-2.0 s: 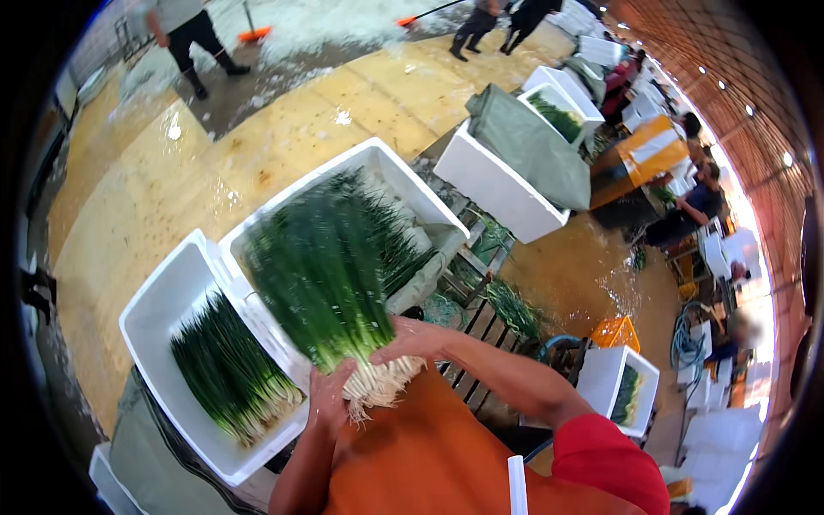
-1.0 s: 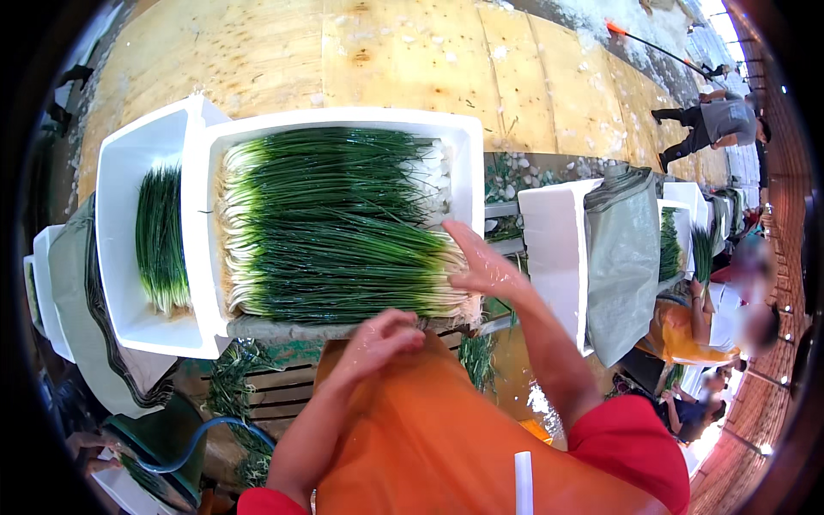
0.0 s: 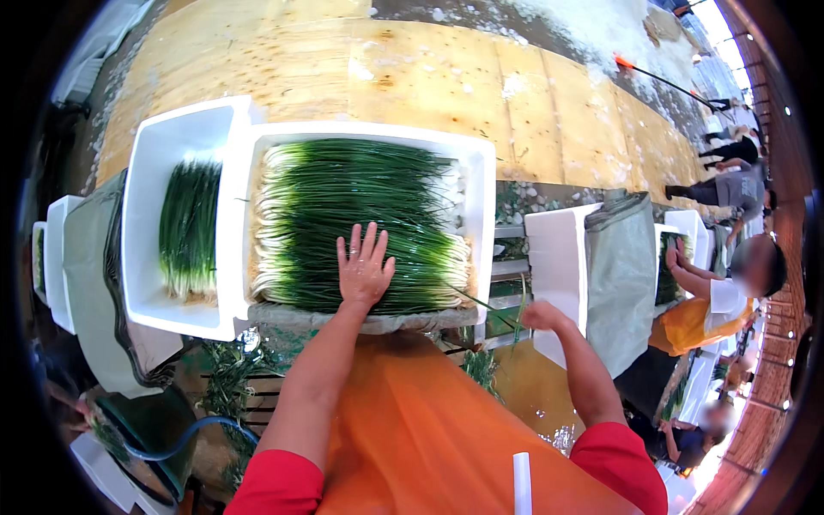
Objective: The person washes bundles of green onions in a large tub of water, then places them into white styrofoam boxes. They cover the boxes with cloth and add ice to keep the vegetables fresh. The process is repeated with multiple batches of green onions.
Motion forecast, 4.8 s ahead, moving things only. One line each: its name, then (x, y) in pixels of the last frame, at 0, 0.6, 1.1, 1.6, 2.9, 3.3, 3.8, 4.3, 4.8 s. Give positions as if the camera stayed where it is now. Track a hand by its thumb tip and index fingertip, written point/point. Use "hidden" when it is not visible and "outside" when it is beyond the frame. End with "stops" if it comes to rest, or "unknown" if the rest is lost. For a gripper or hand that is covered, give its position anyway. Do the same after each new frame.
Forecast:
bundle of green onions: (175, 232) (175, 232) (194, 236) (190, 232) (328, 394) outside (340, 511) (339, 514) outside
left hand: (391, 260)/(385, 233) (190, 283)/(182, 277) (198, 273)/(195, 269) (192, 270)/(194, 265) (264, 430)/(281, 403) (340, 509)/(359, 506) (339, 497)/(342, 494) (340, 498)/(353, 495) (340, 500)/(350, 498)
right hand: (525, 327)/(527, 322) (288, 296)/(293, 300) (198, 292)/(226, 285) (195, 284)/(224, 280) (275, 443)/(305, 419) outside (311, 500)/(309, 501) (313, 498)/(308, 501) (275, 488)/(272, 483)

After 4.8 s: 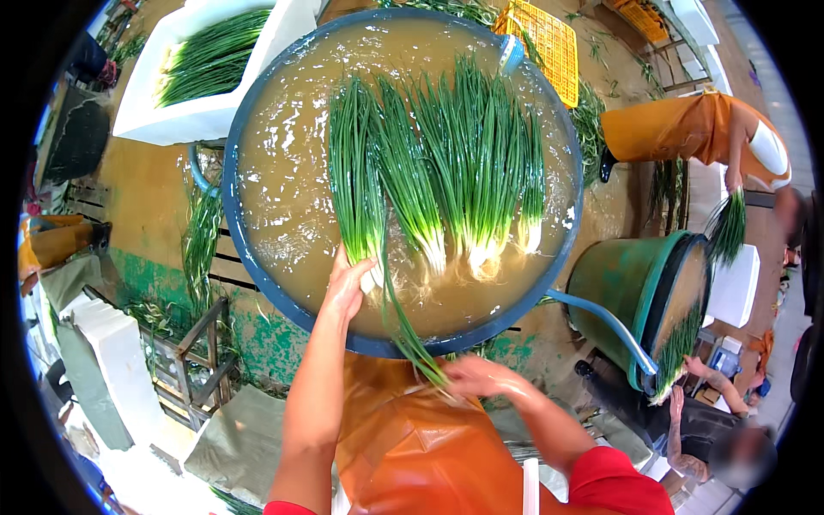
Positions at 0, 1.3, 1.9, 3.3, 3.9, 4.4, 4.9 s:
bundle of green onions: (431, 180) (440, 136) (408, 191) outside (252, 478) (252, 500) (252, 500)
left hand: (376, 260)/(365, 235) (451, 200)/(439, 197) (408, 262)/(404, 249) outside (209, 477)/(203, 466) (249, 514)/outside (256, 497)/(263, 504)
right hand: (449, 380)/(453, 374) (467, 200)/(483, 176) (432, 261)/(435, 247) outside (208, 489)/(212, 478) (216, 500)/(208, 505) (252, 501)/(247, 503)

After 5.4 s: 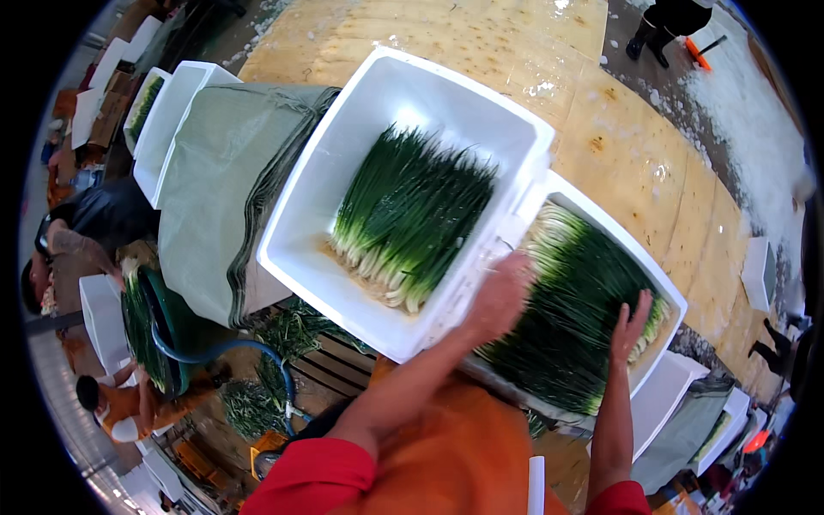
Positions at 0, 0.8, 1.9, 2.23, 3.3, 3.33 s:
bundle of green onions: (435, 229) (445, 238) (435, 238) (440, 222) (478, 448) (470, 465)
left hand: (518, 289)/(526, 271) (398, 276)/(382, 261) (401, 267)/(400, 273) (408, 253)/(414, 269) (394, 467)/(426, 451) (392, 478)/(424, 465)
right hand: (626, 304)/(639, 288) (439, 259)/(469, 248) (410, 276)/(408, 283) (415, 261)/(408, 265) (382, 474)/(431, 462) (385, 480)/(426, 474)

